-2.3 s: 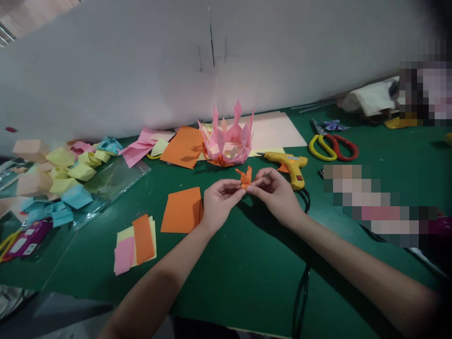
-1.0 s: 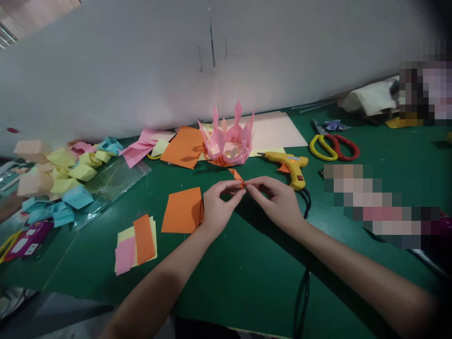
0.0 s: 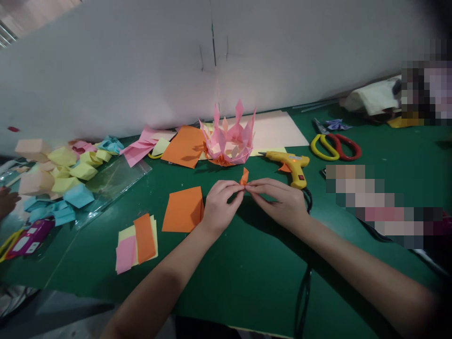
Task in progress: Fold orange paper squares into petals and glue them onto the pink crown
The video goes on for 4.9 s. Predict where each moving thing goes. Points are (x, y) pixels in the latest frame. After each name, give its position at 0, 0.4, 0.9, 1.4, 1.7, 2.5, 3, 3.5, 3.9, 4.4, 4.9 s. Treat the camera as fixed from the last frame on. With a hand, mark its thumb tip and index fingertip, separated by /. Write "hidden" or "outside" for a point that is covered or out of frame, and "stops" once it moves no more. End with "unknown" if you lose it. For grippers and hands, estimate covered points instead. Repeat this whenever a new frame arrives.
left hand: (243, 190)/(248, 189) (241, 191)/(247, 192) (241, 191)/(241, 188) (240, 192)/(236, 176) (241, 194)/(241, 177) (244, 188)/(232, 171) (242, 192)/(250, 174) (242, 195)/(250, 175) (243, 197)/(255, 178) (246, 192)/(240, 167) (240, 185)/(236, 181)
right hand: (253, 192)/(245, 192) (254, 189)/(244, 187) (252, 191)/(246, 192) (257, 194)/(245, 199) (254, 194)/(247, 196) (253, 192)/(246, 190) (253, 195)/(245, 195) (251, 196)/(247, 201) (255, 194)/(251, 202) (260, 184)/(271, 192) (254, 180)/(259, 171)

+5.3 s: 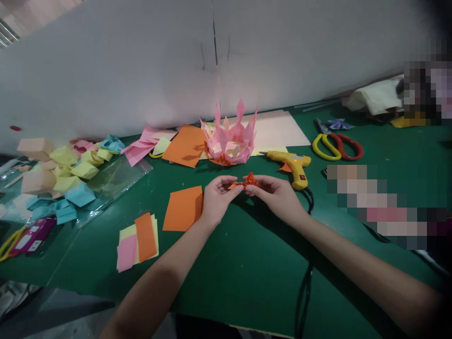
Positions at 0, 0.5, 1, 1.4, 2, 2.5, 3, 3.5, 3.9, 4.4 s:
left hand: (244, 187)/(237, 180) (245, 185)/(238, 187) (246, 186)/(238, 182) (244, 188)/(241, 189) (245, 185)/(241, 185) (245, 185)/(241, 191) (245, 187)/(242, 184) (242, 187)/(243, 188) (242, 187)/(246, 187) (243, 188)/(241, 191)
right hand: (246, 189)/(244, 182) (246, 189)/(245, 182) (245, 190)/(246, 183) (246, 189)/(246, 182) (245, 192)/(244, 188) (245, 193)/(244, 189) (253, 180)/(246, 180) (251, 181)/(247, 181) (253, 179)/(249, 182) (254, 178)/(251, 181)

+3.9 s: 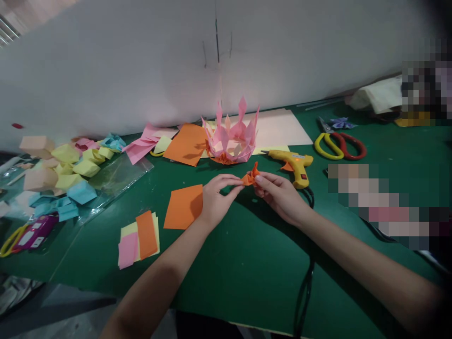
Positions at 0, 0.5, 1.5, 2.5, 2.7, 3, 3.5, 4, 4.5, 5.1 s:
left hand: (243, 185)/(247, 186) (244, 186)/(242, 190) (241, 187)/(241, 187) (242, 186)/(243, 183) (242, 186)/(243, 185) (242, 187)/(243, 187) (236, 185)/(239, 187) (236, 183)/(239, 184) (235, 185)/(240, 187) (234, 179)/(238, 176)
right hand: (255, 178)/(250, 180) (255, 177)/(252, 179) (253, 179)/(249, 178) (252, 180)/(247, 178) (251, 181)/(247, 179) (250, 182)/(245, 179) (246, 189)/(251, 175) (248, 188)/(248, 175) (247, 190)/(245, 178) (251, 184)/(251, 172)

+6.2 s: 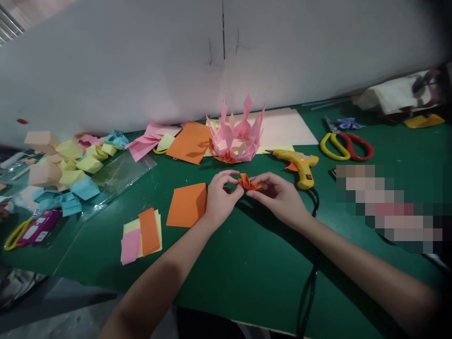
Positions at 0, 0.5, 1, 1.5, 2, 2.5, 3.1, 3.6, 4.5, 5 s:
folded orange paper flower: (248, 183) (251, 179) (256, 178) (247, 178) (246, 179) (246, 181) (247, 176) (249, 179) (251, 177) (254, 176)
left hand: (241, 187)/(239, 188) (244, 184)/(235, 182) (250, 184)/(247, 181) (248, 182)/(241, 177) (248, 185)/(246, 182) (244, 181)/(244, 183) (249, 181)/(246, 185) (252, 183)/(249, 187) (250, 183)/(251, 184) (251, 184)/(251, 182)
right hand: (247, 194)/(251, 186) (252, 187)/(258, 181) (254, 181)/(259, 170) (252, 187)/(255, 182) (253, 184)/(250, 181) (248, 194)/(247, 183) (256, 189)/(251, 185) (259, 187)/(252, 186) (255, 185)/(257, 182) (256, 187)/(258, 184)

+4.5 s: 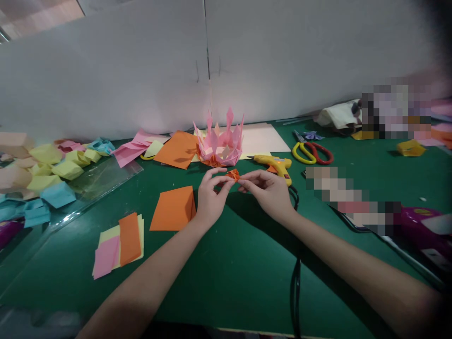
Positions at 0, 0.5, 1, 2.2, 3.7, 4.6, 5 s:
folded orange paper flower: (234, 175) (237, 174) (233, 176) (232, 177) (224, 181) (225, 184) (226, 185)
left hand: (233, 181)/(234, 183) (235, 182)/(235, 181) (234, 184)/(234, 185) (231, 189)/(234, 186) (236, 190)/(232, 180) (233, 181)/(230, 182) (233, 181)/(231, 183)
right hand: (238, 182)/(240, 181) (239, 184)/(241, 183) (238, 186)/(240, 183) (238, 185)/(238, 178) (240, 186)/(234, 187) (243, 186)/(233, 189) (240, 186)/(235, 180)

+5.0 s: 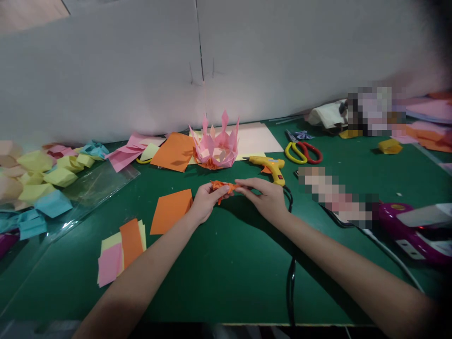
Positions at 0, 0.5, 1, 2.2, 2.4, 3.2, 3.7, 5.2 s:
folded orange paper flower: (224, 189) (224, 189) (223, 188) (224, 188) (227, 187) (227, 189) (227, 186) (236, 187)
right hand: (237, 189)/(233, 184) (238, 189)/(233, 189) (238, 189)/(233, 187) (243, 185)/(238, 189) (243, 183)/(239, 186) (240, 187)/(237, 190) (240, 187)/(237, 188) (242, 180)/(240, 169)

